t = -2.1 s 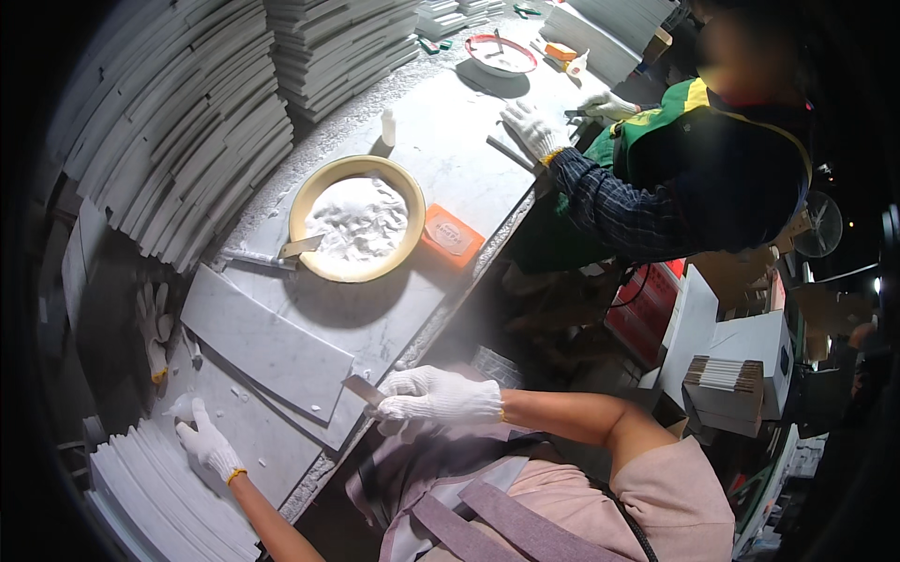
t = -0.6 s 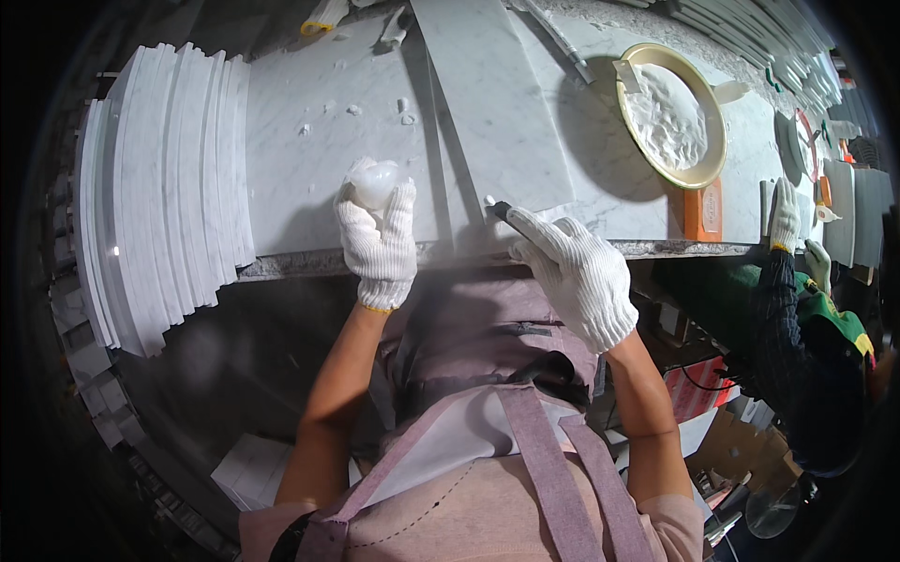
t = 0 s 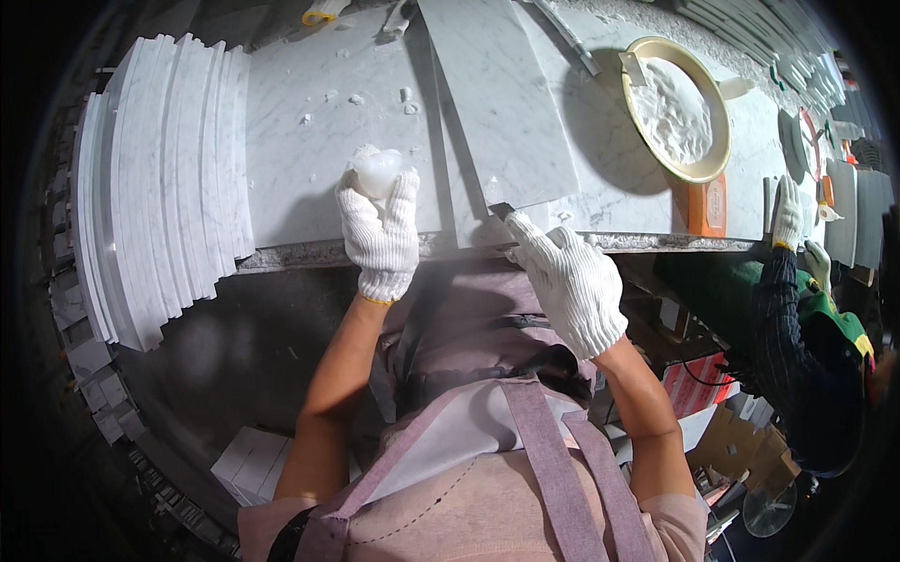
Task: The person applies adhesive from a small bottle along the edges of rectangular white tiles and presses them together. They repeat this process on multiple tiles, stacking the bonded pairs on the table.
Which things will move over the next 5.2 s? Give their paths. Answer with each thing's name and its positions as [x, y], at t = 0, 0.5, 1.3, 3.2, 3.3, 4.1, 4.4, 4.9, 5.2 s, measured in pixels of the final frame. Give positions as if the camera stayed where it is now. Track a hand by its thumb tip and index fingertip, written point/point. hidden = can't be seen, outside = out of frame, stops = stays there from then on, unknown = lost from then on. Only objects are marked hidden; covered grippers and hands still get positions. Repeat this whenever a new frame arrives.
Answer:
small translucent glue bottle: [375, 170] [375, 169] [386, 170] [451, 196] [451, 196] [454, 195] [455, 196] [454, 195] [410, 183]
flat metal scraper blade: [505, 214] [504, 212] [527, 232] [544, 245] stops
left hand: [402, 176]/[361, 158] [402, 175]/[362, 156] [402, 181]/[371, 154] [400, 198]/[435, 177] [397, 198]/[434, 177] [402, 196]/[435, 178] [404, 195]/[437, 179] [399, 197]/[435, 178] [391, 196]/[390, 158]
right hand: [522, 259]/[511, 219] [525, 258]/[514, 217] [539, 277]/[535, 237] [555, 290]/[553, 244] [556, 290]/[554, 243] [552, 291]/[555, 248] [554, 292]/[555, 249] [552, 292]/[555, 251] [550, 297]/[556, 249]

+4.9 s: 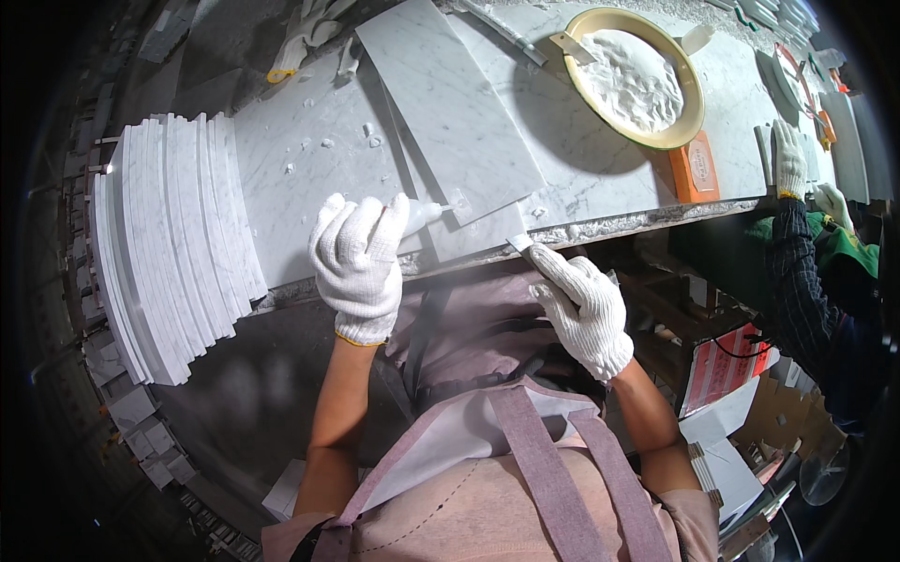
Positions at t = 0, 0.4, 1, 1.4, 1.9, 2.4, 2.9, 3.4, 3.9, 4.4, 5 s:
small translucent glue bottle: [413, 215] [378, 211] [286, 125] stops
flat metal scraper blade: [523, 244] [524, 247] [552, 273] [564, 269] [553, 264] [560, 278] [586, 289] [564, 271] [536, 247] [499, 219] [516, 222]
left hand: [378, 224]/[402, 202] [374, 224]/[363, 191] [308, 125]/[285, 121] [308, 138]/[273, 124] [326, 215]/[318, 216] [368, 234]/[349, 217] [369, 209]/[356, 201] [364, 196]/[347, 182] [363, 200]/[348, 182] [350, 204]/[337, 193] [353, 206]/[335, 190]
right hand: [542, 290]/[536, 249] [539, 295]/[536, 247] [560, 317]/[547, 257] [566, 303]/[559, 292] [556, 297]/[550, 288] [563, 297]/[560, 281] [589, 317]/[587, 299] [560, 314]/[562, 293] [572, 229]/[575, 197] [558, 217]/[554, 192] [553, 230]/[545, 207]

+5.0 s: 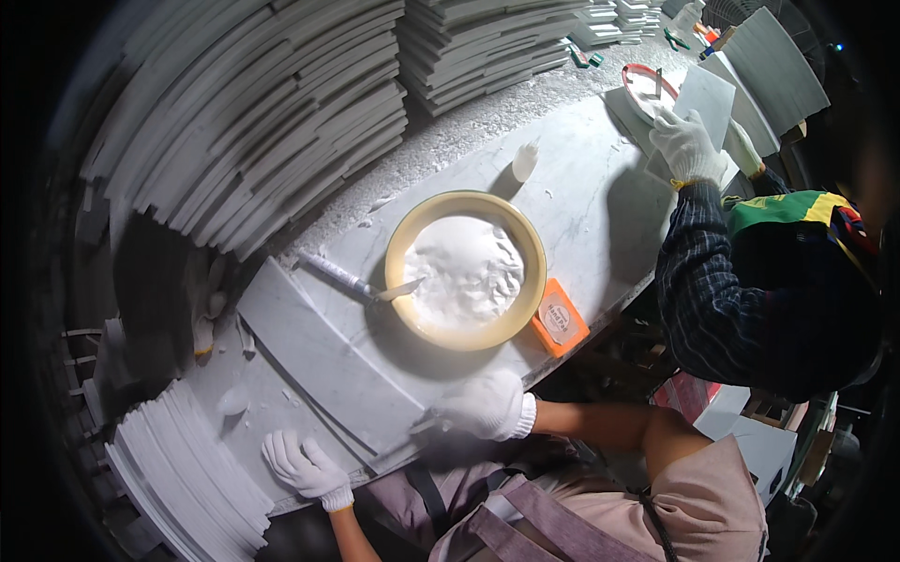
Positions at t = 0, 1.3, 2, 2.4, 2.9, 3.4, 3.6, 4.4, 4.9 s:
flat metal scraper blade: [419, 427] [396, 404] [406, 429] [404, 430] [471, 400] [492, 438] [491, 445] [492, 431] [476, 433]
left hand: [305, 441]/[287, 433] [303, 426]/[287, 423] [296, 433]/[284, 426] [295, 435]/[284, 428] [300, 431]/[290, 425] [390, 440]/[345, 413] [383, 416]/[346, 391] [383, 447]/[366, 427] [387, 447]/[371, 427]
right hand: [451, 418]/[436, 408] [438, 377]/[433, 364] [438, 399]/[434, 392] [439, 400]/[433, 391] [485, 410]/[477, 402] [506, 457]/[500, 443] [503, 460]/[495, 449] [502, 447]/[496, 438] [486, 447]/[481, 440]

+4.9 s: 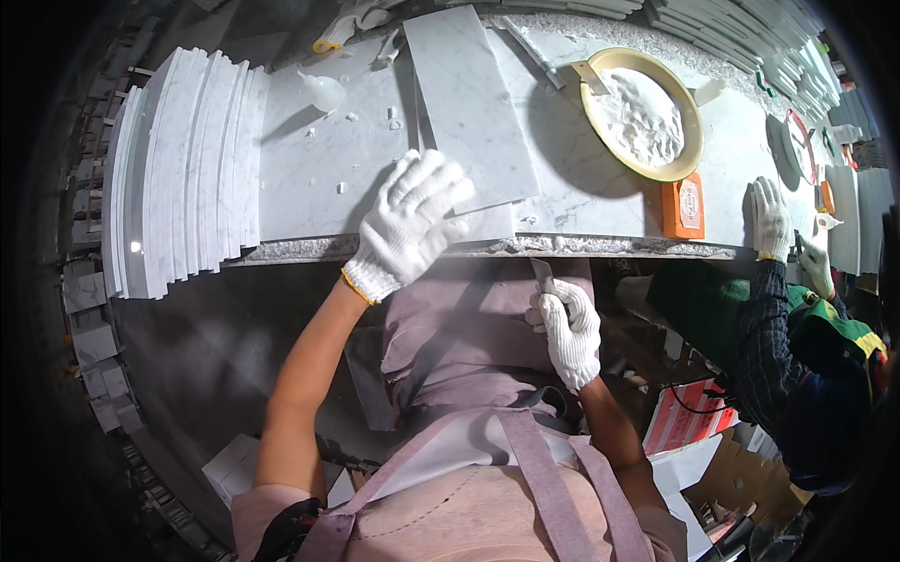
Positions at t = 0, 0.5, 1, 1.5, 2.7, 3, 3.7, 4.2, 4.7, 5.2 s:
flat metal scraper blade: [544, 278] [551, 277] [558, 279] [575, 256] [455, 171] [453, 173] [448, 176] [443, 181] stops
left hand: [461, 222]/[466, 186] [459, 220]/[461, 180] [454, 208]/[460, 165] [456, 286]/[477, 230] [442, 113]/[456, 92] [442, 114]/[455, 94] stops
right hand: [547, 297]/[540, 291] [551, 297]/[545, 291] [558, 300]/[558, 285] [570, 291]/[571, 266] [500, 198]/[477, 173] [497, 197]/[473, 173] [499, 205]/[470, 181] [503, 202]/[450, 168] [507, 206]/[460, 174] [500, 204]/[464, 173]

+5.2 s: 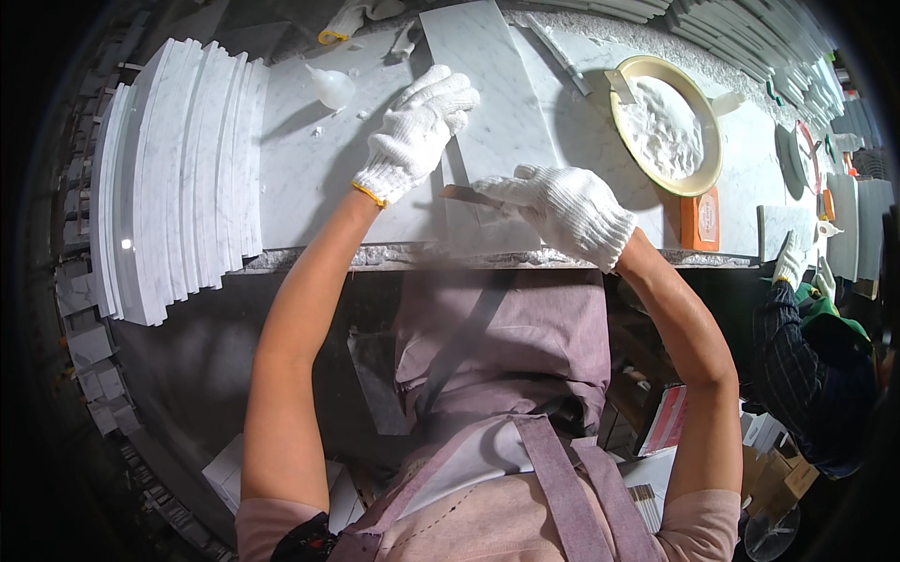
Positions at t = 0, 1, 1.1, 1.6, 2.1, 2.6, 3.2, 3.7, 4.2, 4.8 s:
flat metal scraper blade: [467, 195] [463, 194] [464, 197] [472, 179] [473, 264] [580, 320] [548, 309] [540, 306] stops
left hand: [453, 114]/[473, 100] [451, 114]/[471, 101] [450, 112]/[467, 91] [450, 112]/[469, 100] [454, 111]/[471, 98] [462, 213]/[474, 186] [496, 254]/[500, 218] [490, 269]/[482, 236] [510, 257]/[498, 215] [498, 264]/[494, 229]
right hand: [524, 214]/[488, 180] [518, 207]/[493, 187] [518, 215]/[495, 193] [529, 191]/[494, 171] [545, 266]/[501, 249] [586, 343]/[576, 349] [558, 328]/[548, 327] [553, 328]/[544, 326] stops

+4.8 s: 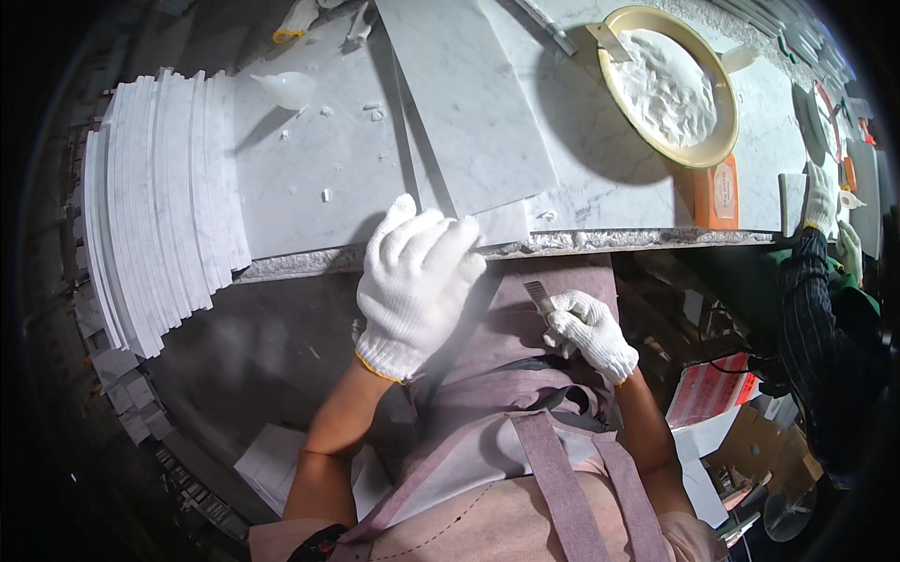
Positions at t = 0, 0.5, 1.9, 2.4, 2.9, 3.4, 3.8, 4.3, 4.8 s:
flat metal scraper blade: [540, 298] [550, 297] [611, 246] [661, 113] [649, 112] [630, 173] [528, 236] [508, 236] [599, 286]
rectangular white marble tile: [463, 96] [458, 91] [476, 110] stops
left hand: [481, 259]/[473, 221] [460, 4]/outside [496, 304]/[495, 250] [503, 319]/[496, 270] [502, 318]/[497, 268] [500, 300]/[496, 254] [472, 314]/[465, 290] [456, 295]/[443, 273] [327, 122]/[276, 112]
right hand: [552, 312]/[548, 315] [556, 315]/[549, 312] [626, 272]/[619, 258] [687, 145]/[685, 134] [678, 133]/[669, 123] [667, 206]/[656, 185] [556, 263]/[556, 242] [549, 266]/[545, 245] [597, 331]/[584, 316]

